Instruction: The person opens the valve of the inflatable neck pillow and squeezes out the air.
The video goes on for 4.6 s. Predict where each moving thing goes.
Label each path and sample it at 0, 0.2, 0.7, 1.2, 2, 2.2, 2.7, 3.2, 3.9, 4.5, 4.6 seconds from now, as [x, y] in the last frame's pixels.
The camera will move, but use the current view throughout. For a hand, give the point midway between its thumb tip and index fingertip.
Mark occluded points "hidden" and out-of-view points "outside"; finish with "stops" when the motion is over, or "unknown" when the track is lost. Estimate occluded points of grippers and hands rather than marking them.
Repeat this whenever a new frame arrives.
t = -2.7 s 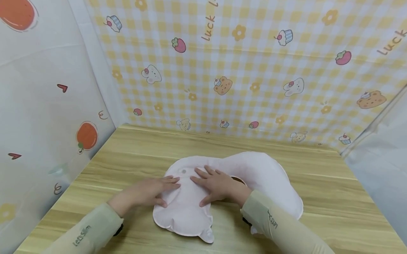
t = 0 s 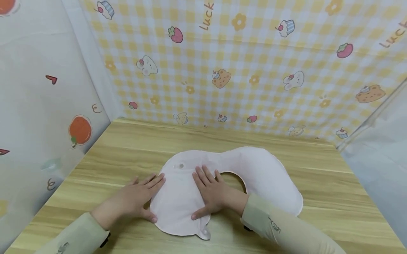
left hand: [159, 201] [166, 201] [177, 223] [175, 219] [170, 211] [170, 211] [170, 209] [169, 207] [166, 198] [163, 200] [162, 200]

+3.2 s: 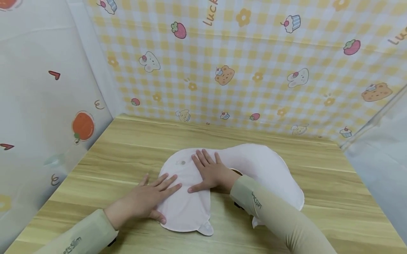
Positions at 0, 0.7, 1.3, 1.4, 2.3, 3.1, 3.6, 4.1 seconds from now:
left hand: [172, 204] [168, 195] [165, 197] [165, 197] [164, 195] [180, 162] [179, 167] [164, 173]
right hand: [187, 173] [187, 170] [185, 165] unknown

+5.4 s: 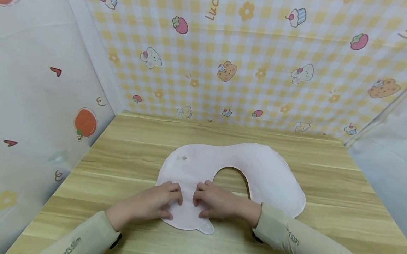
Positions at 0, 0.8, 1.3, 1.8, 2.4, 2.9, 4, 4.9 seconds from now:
left hand: [174, 215] [175, 208] [173, 209] [174, 208] [174, 207] [172, 201] [170, 196] [169, 179]
right hand: [195, 214] [193, 206] [191, 192] [188, 203] [186, 186] [185, 178] [184, 172] [211, 158]

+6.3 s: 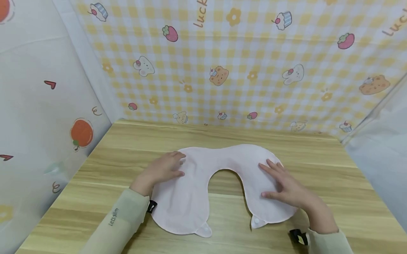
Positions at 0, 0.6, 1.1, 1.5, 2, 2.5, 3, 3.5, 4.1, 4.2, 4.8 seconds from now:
right hand: [259, 182] [257, 186] [255, 189] [254, 190] [254, 190] [253, 191] [256, 180] [258, 183] [252, 189] stops

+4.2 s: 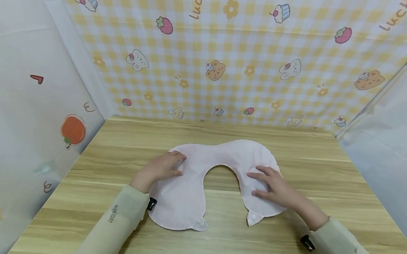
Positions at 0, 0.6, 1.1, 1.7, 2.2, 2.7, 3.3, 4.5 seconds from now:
left hand: [181, 167] [182, 168] [181, 167] [187, 163] [211, 155] [244, 157] [255, 172] [247, 174]
right hand: [249, 185] [248, 186] [247, 186] [251, 186] [267, 179] [268, 179] [266, 184] [263, 183]

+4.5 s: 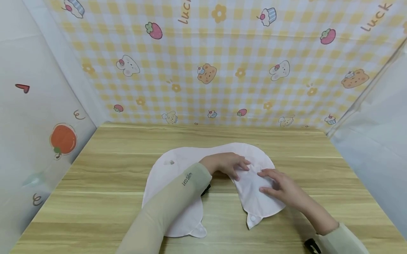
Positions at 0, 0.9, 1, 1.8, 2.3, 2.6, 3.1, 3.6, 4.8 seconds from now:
left hand: [242, 175] [240, 173] [239, 173] [244, 176] [241, 176] [241, 174] [239, 173] [240, 172] [237, 168]
right hand: [258, 184] [256, 181] [256, 182] [253, 185] [251, 186] [251, 185] [250, 182] [247, 177] [243, 166]

